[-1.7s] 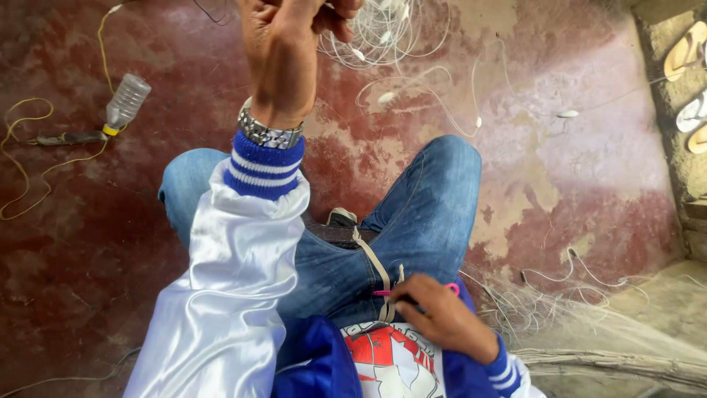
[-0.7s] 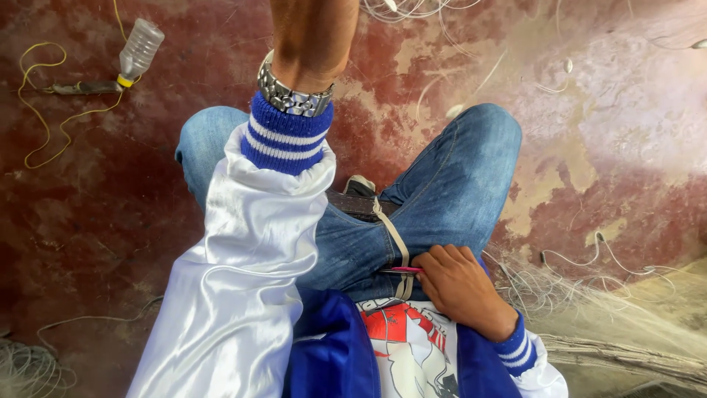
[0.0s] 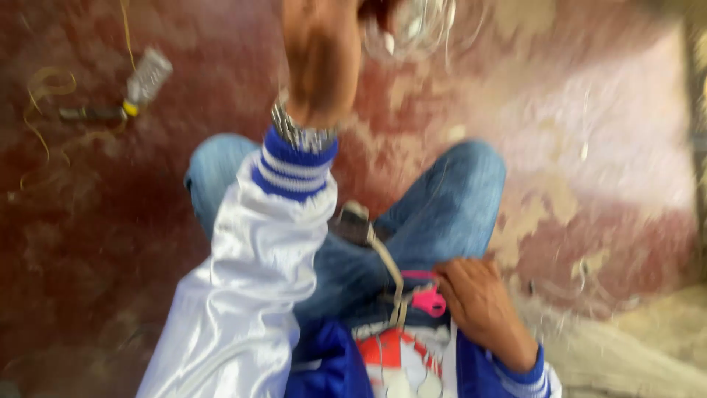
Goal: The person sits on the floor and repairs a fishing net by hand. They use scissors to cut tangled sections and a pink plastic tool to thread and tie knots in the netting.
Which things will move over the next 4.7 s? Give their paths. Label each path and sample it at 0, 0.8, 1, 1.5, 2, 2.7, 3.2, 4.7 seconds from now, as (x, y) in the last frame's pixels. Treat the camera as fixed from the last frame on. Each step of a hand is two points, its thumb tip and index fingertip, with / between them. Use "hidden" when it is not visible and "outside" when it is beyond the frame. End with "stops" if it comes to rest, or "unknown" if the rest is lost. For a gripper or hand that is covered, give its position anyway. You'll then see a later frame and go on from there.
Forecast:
pink plastic netting needle: (425, 274) (569, 88) (657, 162) (646, 177) (555, 154) (520, 135) outside outside
white nylon fishing net: (619, 354) outside outside outside outside outside outside outside
left hand: (372, 19)/(390, 22) outside outside (464, 44)/(550, 42) (470, 70)/(567, 71) (473, 83)/(531, 92) (524, 75)/(548, 56) (525, 64)/(546, 64)
right hand: (437, 281)/(437, 279) (542, 91)/(553, 73) (611, 148)/(612, 131) (597, 173)/(577, 161) (523, 152)/(513, 135) (500, 134)/(502, 99) (679, 210)/outside outside

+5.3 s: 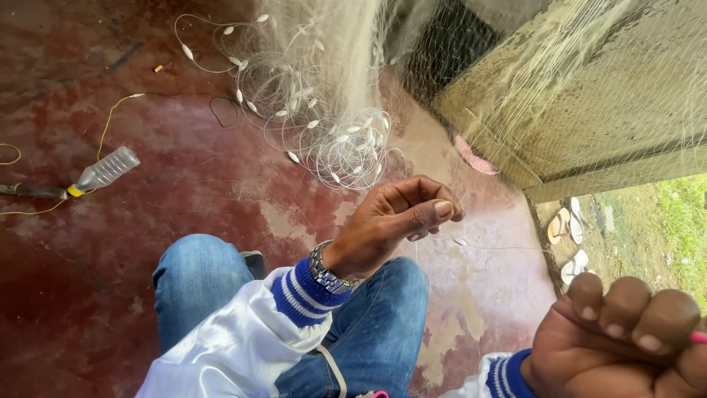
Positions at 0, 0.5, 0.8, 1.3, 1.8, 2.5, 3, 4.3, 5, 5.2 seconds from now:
pink plastic netting needle: (696, 337) (616, 300) (575, 280) (547, 265) (542, 261) (488, 231) (473, 220) (544, 321) (461, 334) (451, 336)
white nylon fishing net: (464, 83) (463, 83) (473, 90) (464, 87) (463, 87) (465, 84) (472, 85) stops
left hand: (447, 208)/(454, 211) (446, 206)/(453, 210) (463, 230)/(463, 227) (461, 227)/(473, 227) (468, 236)/(473, 236) (467, 240)/(469, 237) (468, 237)/(471, 229) (461, 228)/(459, 224) (457, 227)/(456, 225) (462, 235)/(462, 232)
right hand: (701, 343)/(657, 361) outside/(688, 361) (546, 274)/(553, 247) (504, 243)/(507, 239) (499, 239)/(504, 236) (499, 236)/(497, 228) (509, 268)/(491, 212) (563, 346)/(539, 311) (452, 330)/(431, 307) (435, 324)/(421, 306)

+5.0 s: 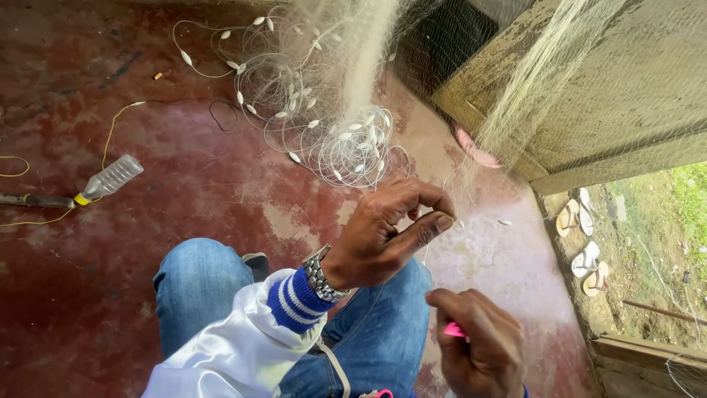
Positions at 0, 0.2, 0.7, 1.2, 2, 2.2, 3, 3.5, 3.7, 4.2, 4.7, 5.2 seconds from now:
pink plastic netting needle: (455, 329) (445, 332) (481, 313) (460, 218) (659, 351) (569, 268) (459, 299) (505, 293) (507, 289) (473, 249) (447, 226) (455, 226)
white nylon fishing net: (464, 83) (460, 81) (455, 76) (450, 73) (450, 75) (452, 73) (449, 81) (443, 88) (438, 90) stops
left hand: (449, 222)/(448, 220) (454, 229)/(454, 227) (450, 218)/(440, 217) (432, 203)/(448, 228) (430, 201)/(446, 218) (426, 196)/(442, 214) (426, 195)/(448, 203) (400, 170)/(414, 197) (401, 171)/(407, 200) (414, 183)/(415, 214) stops
right hand: (445, 326)/(425, 303) (429, 320)/(415, 302) (460, 320)/(449, 269) (474, 223)/(477, 214) (632, 345)/(624, 338) (545, 257)/(550, 241) (453, 291)/(444, 282) (495, 281)/(486, 272) (494, 278)/(487, 270) (479, 261)/(486, 242) (457, 236)/(459, 222) (466, 233)/(476, 218)

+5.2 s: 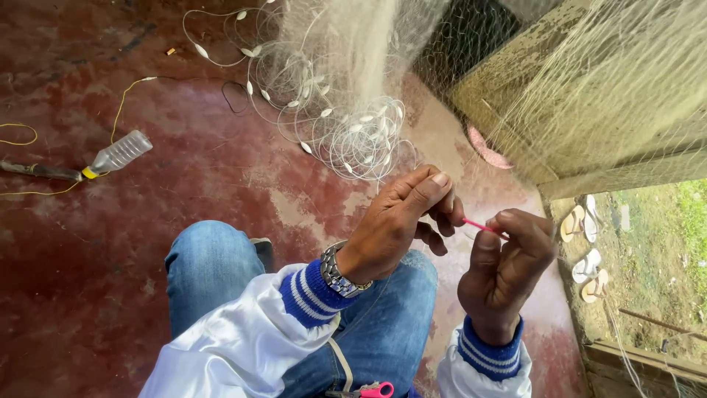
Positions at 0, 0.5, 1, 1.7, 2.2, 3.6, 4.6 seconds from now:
pink plastic netting needle: (482, 227) (478, 229) (503, 299) (630, 354) (656, 342) (441, 219) (617, 316)
white nylon fishing net: (475, 83) (473, 84) (469, 82) (458, 77) (460, 79) (462, 79) (465, 88)
left hand: (445, 179)/(443, 211) (445, 180)/(448, 211) (430, 168)/(432, 192) (407, 152)/(412, 168) (436, 192)/(416, 173) (438, 178)/(427, 193) (446, 207)/(425, 186)
right hand: (493, 235)/(504, 220) (487, 243)/(505, 223) (501, 311)/(515, 304) (686, 396)/(656, 368) (689, 377)/(674, 336) (457, 217)/(458, 219) (601, 314)/(577, 297)

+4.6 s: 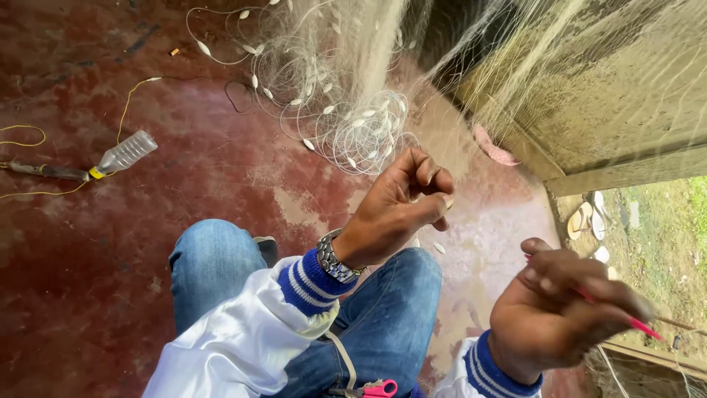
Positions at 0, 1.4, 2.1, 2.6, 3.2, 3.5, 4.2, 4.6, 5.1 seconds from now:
pink plastic netting needle: (619, 313) (572, 293) (523, 252) (469, 206) (479, 241) (616, 298) (561, 327) (589, 376) outside
white nylon fishing net: (464, 83) (466, 83) (475, 80) (463, 77) (465, 78) (453, 74) (483, 83) (513, 93) (509, 152)
left hand: (446, 204)/(424, 183) (441, 198)/(422, 187) (453, 189)/(430, 192) (451, 189)/(427, 187) (453, 191)/(429, 189) (440, 181)/(416, 176) (406, 182)/(387, 172) (340, 172)/(308, 162) (341, 279)/(315, 271)
right hand: (602, 310)/(578, 294) (535, 269)/(523, 287) (511, 256)/(494, 236) (467, 203)/(474, 197) (499, 264)/(501, 242) (693, 388)/(680, 356) (560, 334)/(550, 319) (589, 386)/(582, 369) outside

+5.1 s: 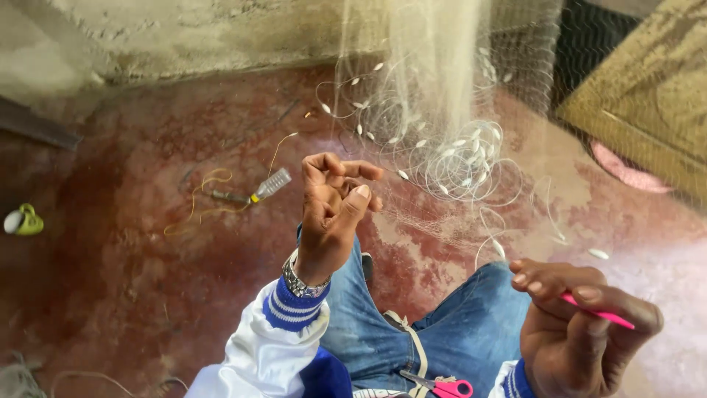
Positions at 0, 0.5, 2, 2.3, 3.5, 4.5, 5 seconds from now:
pink plastic netting needle: (594, 310) (463, 270) (474, 259) (516, 229) (431, 187) (499, 185) (573, 225)
white nylon fishing net: (447, 83) (401, 90) (425, 82) (427, 67) (397, 56) (409, 80) (400, 94)
left hand: (360, 189)/(341, 179) (331, 217)/(316, 194) (423, 255)/(406, 227) (440, 235)/(430, 202) (388, 172)/(396, 163) (411, 186)/(410, 151) (418, 181)/(396, 143)
right hand: (597, 315)/(593, 300) (465, 276)/(459, 260) (476, 271)/(455, 254) (530, 260)/(481, 232) (426, 189)/(430, 168) (512, 194)/(505, 180) (597, 219)/(568, 217)

